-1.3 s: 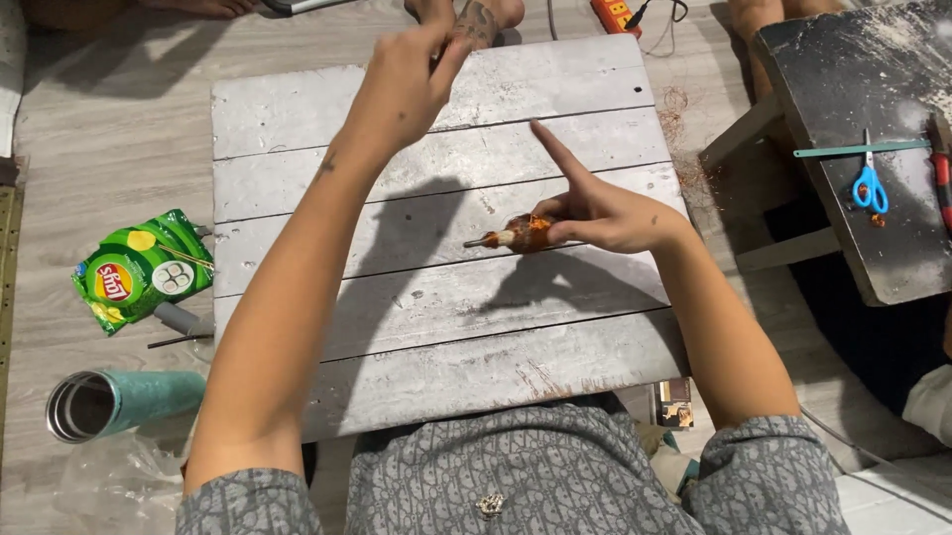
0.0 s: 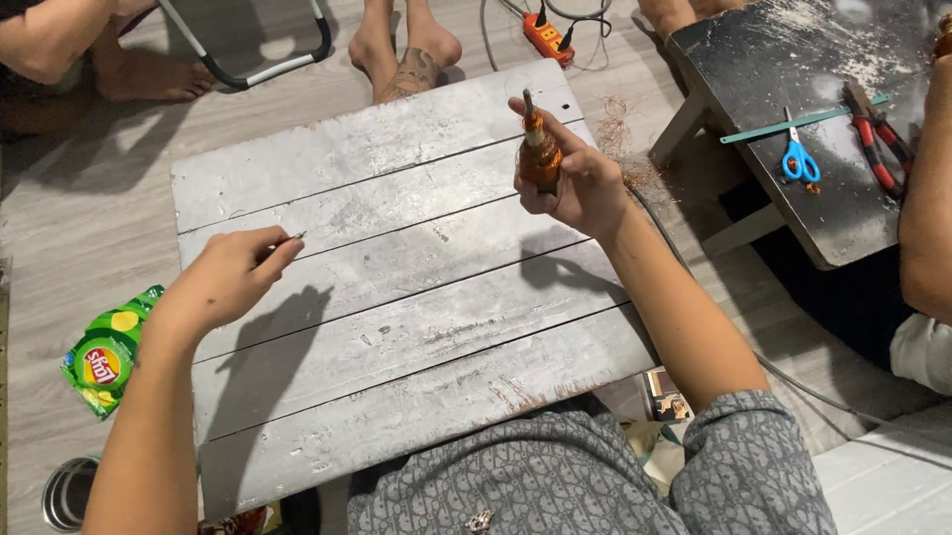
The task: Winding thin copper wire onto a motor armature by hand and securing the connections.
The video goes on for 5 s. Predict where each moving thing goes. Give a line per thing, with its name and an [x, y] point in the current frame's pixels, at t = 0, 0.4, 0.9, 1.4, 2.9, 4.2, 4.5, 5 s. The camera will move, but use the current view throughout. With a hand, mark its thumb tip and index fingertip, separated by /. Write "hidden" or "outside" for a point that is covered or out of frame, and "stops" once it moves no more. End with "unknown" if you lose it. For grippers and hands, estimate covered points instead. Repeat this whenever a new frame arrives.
copper-wound motor armature: [540, 156] [568, 135] [528, 223] [499, 246] [486, 170] stops
small metal pin wrapped with copper wire: [289, 241] [264, 241] [306, 112] hidden [388, 267] [393, 268] [413, 312] [418, 319]
left hand: [292, 249]/[285, 267] [269, 249]/[264, 272] [303, 119]/[286, 135] [464, 37]/[442, 49] [395, 269]/[382, 287] [390, 276]/[393, 298] [403, 319]/[407, 335] [401, 324]/[414, 334]
right hand: [569, 168]/[512, 102] [590, 138]/[538, 83] [559, 226]/[477, 151] [519, 245]/[468, 175] [423, 273]/[418, 292] [425, 282]/[432, 300] [432, 284]/[431, 292] [428, 285]/[422, 292]

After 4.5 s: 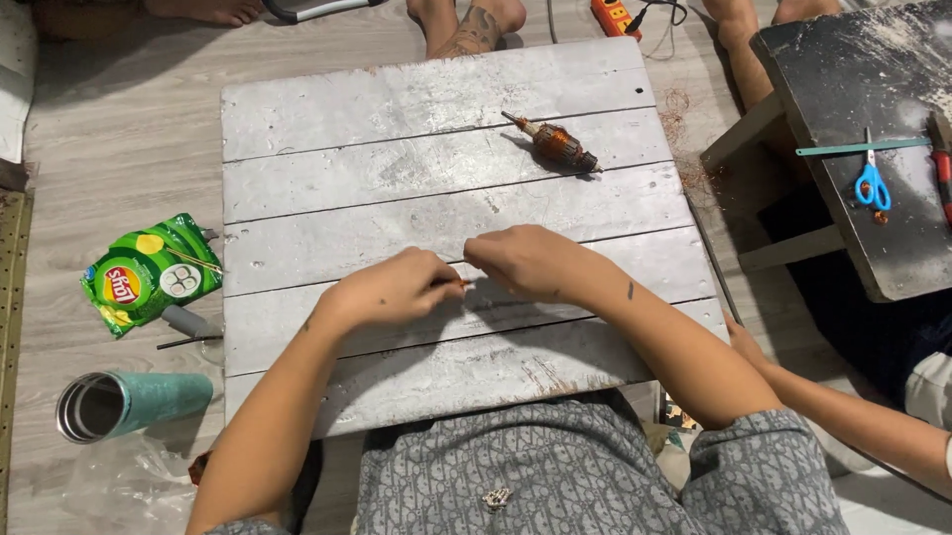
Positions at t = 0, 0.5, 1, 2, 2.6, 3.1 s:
small metal pin wrapped with copper wire: [458, 284] [462, 291] [458, 293] [451, 266] [457, 251] [447, 230]
left hand: [448, 289]/[448, 306] [446, 294]/[454, 306] [447, 295]/[442, 316] [447, 269]/[456, 286] [457, 261]/[458, 284] [448, 242]/[448, 260]
right hand: [480, 257]/[477, 265] [475, 258]/[466, 264] [471, 265]/[460, 266] [477, 246]/[463, 249] [481, 242]/[476, 249] [482, 258]/[484, 258]

